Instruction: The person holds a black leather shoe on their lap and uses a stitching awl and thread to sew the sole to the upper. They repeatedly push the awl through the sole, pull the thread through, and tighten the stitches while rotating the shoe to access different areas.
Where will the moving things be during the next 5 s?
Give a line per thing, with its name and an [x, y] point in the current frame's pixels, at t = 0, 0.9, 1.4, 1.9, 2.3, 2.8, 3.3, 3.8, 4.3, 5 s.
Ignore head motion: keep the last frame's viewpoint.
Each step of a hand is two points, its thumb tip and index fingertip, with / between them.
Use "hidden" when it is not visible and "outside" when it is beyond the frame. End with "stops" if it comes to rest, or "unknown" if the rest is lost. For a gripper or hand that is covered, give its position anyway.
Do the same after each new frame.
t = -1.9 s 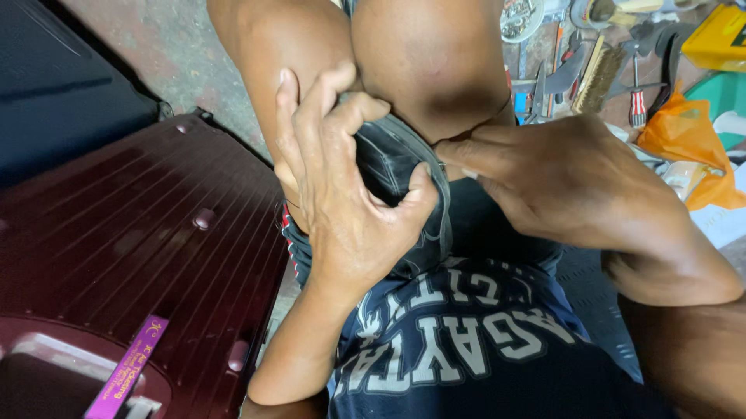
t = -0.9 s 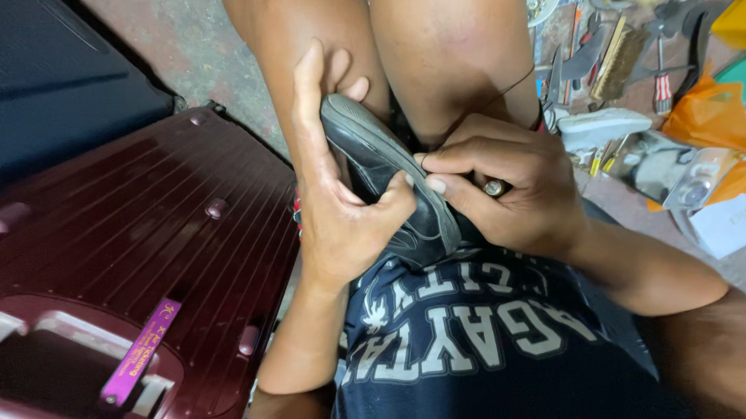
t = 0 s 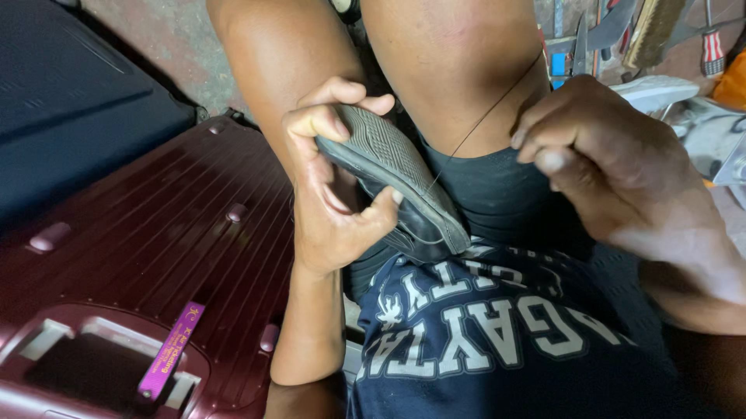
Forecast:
black leather shoe: [394, 184] [395, 180] [395, 182] [394, 179] [392, 178] [389, 176] [391, 183] [394, 182] [415, 164] [405, 157]
stitching awl: hidden [427, 194] [423, 188] [421, 187] [420, 187] [418, 186] [418, 186] [424, 177] [458, 152] [446, 138]
black sewing thread: [484, 119] [517, 91] [517, 91] [517, 91] hidden hidden hidden hidden [343, 210] [319, 214]
left hand: [396, 187]/[344, 137] [403, 192]/[339, 142] [402, 185]/[347, 137] [402, 182]/[350, 130] [398, 183]/[351, 131] [391, 187]/[349, 129] [390, 190]/[355, 131] [391, 188]/[356, 114] [343, 226]/[365, 225] [326, 203]/[405, 151]
right hand: [530, 155]/[528, 157] [481, 196]/[433, 185] [483, 208]/[438, 180] [461, 199]/[427, 176] [476, 190]/[424, 188] [451, 188]/[434, 183] [450, 185]/[465, 177] [447, 172]/[427, 173] [498, 153]/[460, 145] [473, 138]/[444, 128]

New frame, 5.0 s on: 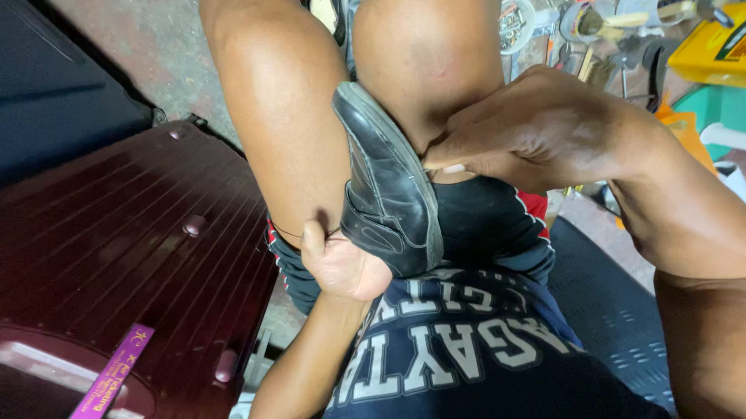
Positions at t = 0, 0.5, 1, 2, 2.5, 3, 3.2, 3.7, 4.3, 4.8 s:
black leather shoe: [389, 184] [383, 182] [378, 179] [367, 177] [369, 185] [395, 181] [413, 182] [419, 192] [428, 174] [435, 174]
stitching awl: [434, 170] [425, 165] [415, 163] [404, 160] [452, 164] [499, 167] [513, 168] [531, 188] [522, 211] [512, 198]
black sewing thread: [291, 234] [290, 232] [285, 231] [291, 239] [295, 244] [327, 244] [307, 248] [372, 264] hidden hidden
left hand: [303, 223]/[383, 178] [293, 223]/[373, 177] [290, 227]/[373, 183] [306, 253]/[369, 184] [330, 247]/[367, 195] [352, 263]/[324, 247] [358, 257]/[339, 247] [348, 274]/[367, 267] [413, 227]/[419, 206] [424, 229]/[436, 206]
right hand: [458, 172]/[434, 161] [460, 166]/[431, 155] [452, 166]/[418, 156] [451, 171]/[418, 152] [421, 170]/[429, 167] [474, 174]/[461, 170] [493, 176]/[483, 174] [508, 194]/[490, 184] [537, 217]/[521, 204] [549, 209]/[517, 189]

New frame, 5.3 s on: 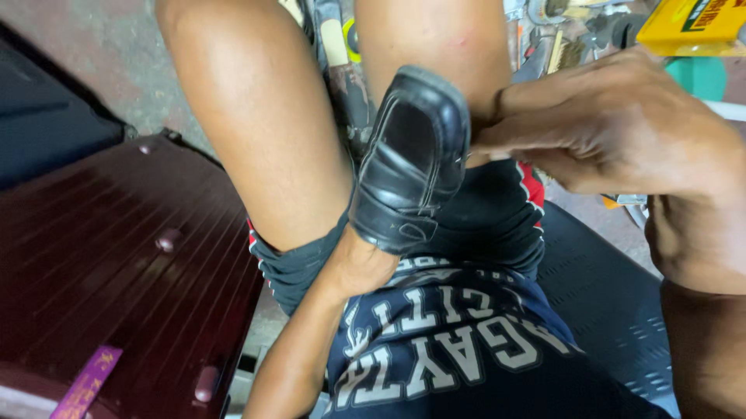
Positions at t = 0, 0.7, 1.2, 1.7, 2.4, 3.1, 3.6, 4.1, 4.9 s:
black leather shoe: [411, 161] [407, 163] [389, 170] [377, 180] [389, 126] [389, 126] [389, 126] [389, 126] [387, 165]
stitching awl: [473, 155] [461, 158] [453, 154] [470, 136] [534, 126] [548, 144] hidden hidden [495, 140]
black sewing thread: hidden hidden hidden [458, 142] [466, 142] [458, 177] [475, 178] [457, 201] [457, 142]
left hand: [402, 226]/[420, 205] [408, 220]/[422, 197] [401, 236]/[408, 222] [386, 244]/[395, 252] [429, 216]/[412, 184] [453, 184]/[468, 130] [499, 187]/[480, 71] [491, 192]/[463, 84] [359, 261]/[312, 197]
right hand: [522, 157]/[475, 151] [511, 155]/[473, 148] [482, 155]/[482, 146] [464, 165]/[519, 129] [494, 151]/[542, 120] [497, 172]/[504, 164] [486, 151]/[488, 147] [660, 58]/[653, 33] [458, 193]/[469, 101]

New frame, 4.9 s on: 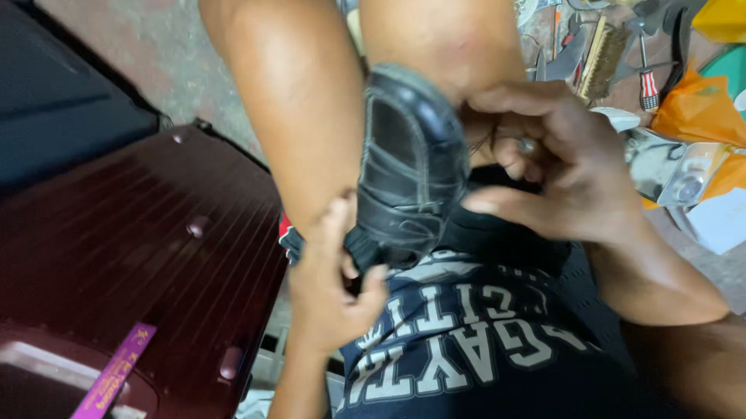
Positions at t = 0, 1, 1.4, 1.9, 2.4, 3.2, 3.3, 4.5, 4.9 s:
black leather shoe: [408, 165] [428, 148] [407, 162] [383, 168] stops
stitching awl: [520, 145] [520, 127] [498, 138] [532, 156] [502, 134] [444, 106] [431, 100] [529, 67] [545, 121]
black sewing thread: [480, 145] [386, 224] [359, 247] [482, 128] [485, 145] [474, 56] [484, 35] [460, 75] [556, 90]
left hand: [377, 258]/[333, 196] [296, 287]/[275, 279] [381, 243]/[357, 263] [368, 240]/[353, 279] [352, 252]/[351, 283] [360, 238]/[347, 265] [345, 230]/[334, 255] [359, 157]/[307, 109] [449, 161]/[331, 35]
right hand: [479, 197]/[494, 104] [455, 166]/[478, 93] [439, 170]/[457, 102] [494, 213]/[501, 81] [477, 179]/[486, 134] [364, 117]/[395, 126] [383, 105]/[408, 111] outside/[532, 17] [641, 34]/[594, 48]

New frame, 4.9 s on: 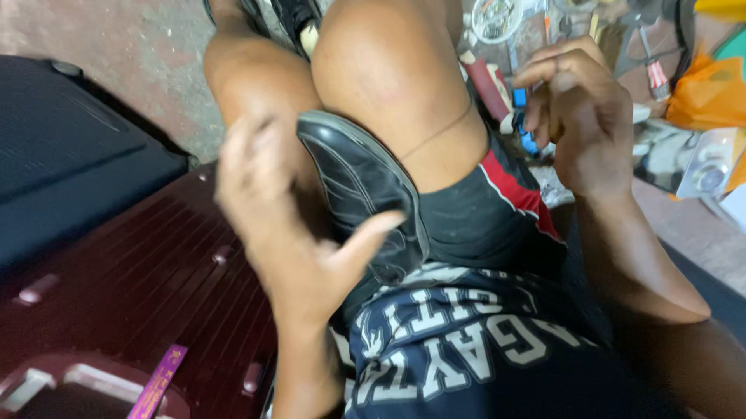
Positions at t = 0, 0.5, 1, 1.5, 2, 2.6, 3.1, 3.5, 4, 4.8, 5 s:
black leather shoe: [366, 196] [377, 215] [372, 223] [376, 221] [376, 218] [370, 219] [362, 229] [363, 215] [386, 202] [389, 195] [388, 196]
stitching awl: [473, 164] [502, 205] [460, 233] [399, 230] [389, 206] [388, 204] [380, 207] [399, 196] [417, 190] [420, 176] [417, 176]
black sewing thread: [441, 132] [441, 132] [441, 132] [441, 132] hidden hidden hidden hidden [300, 243] stops
left hand: [391, 207]/[268, 136] [412, 223]/[364, 174] [369, 231]/[346, 202] [377, 228]/[354, 198] [369, 208]/[351, 175] [353, 212]/[344, 178] [346, 217]/[342, 180] [301, 236]/[282, 198] [310, 275]/[371, 233] [310, 248]/[381, 189] [311, 248]/[381, 192]
right hand: [561, 76]/[524, 90] [461, 209]/[446, 188] [431, 235]/[400, 223] [435, 230]/[406, 219] [418, 212]/[399, 202] [407, 206]/[390, 203] [396, 205]/[381, 203] [422, 199]/[400, 189] [446, 189]/[417, 181] [454, 172]/[422, 167] [453, 173]/[415, 169]

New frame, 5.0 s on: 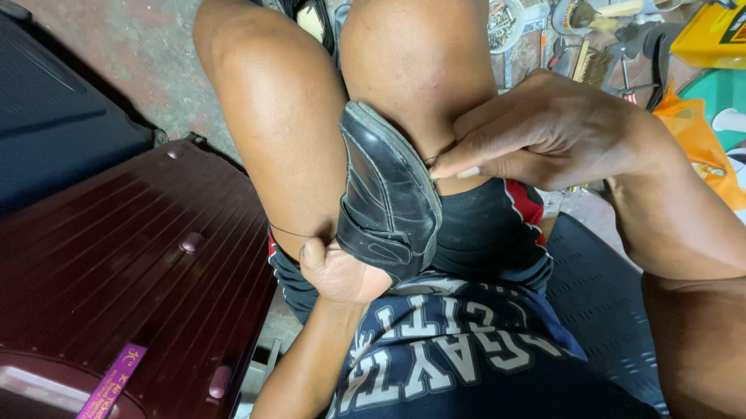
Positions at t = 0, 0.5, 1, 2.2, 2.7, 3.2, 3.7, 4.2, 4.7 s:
black leather shoe: [389, 194] [386, 197] [386, 199] [385, 201] [386, 199] [390, 194] [379, 193] [377, 194] [413, 187]
stitching awl: [436, 177] [432, 178] [429, 180] [431, 180] [429, 179] [432, 158] [417, 168] [454, 154] [515, 151]
black sewing thread: [294, 234] [293, 234] [291, 237] [292, 237] [290, 237] [302, 239] [298, 239] [294, 239] [307, 244]
left hand: [306, 244]/[383, 189] [303, 244]/[379, 191] [302, 242]/[379, 194] [306, 246]/[382, 193] [305, 246]/[379, 192] [330, 251]/[384, 204] [338, 264]/[386, 198] [318, 248]/[376, 198] [357, 262]/[337, 240]
right hand: [474, 177]/[437, 169] [478, 166]/[435, 169] [470, 171]/[428, 171] [480, 169]/[428, 174] [472, 166]/[429, 171] [491, 166]/[446, 162] [443, 164]/[426, 163] [422, 175]/[422, 167] [491, 174]/[483, 167]

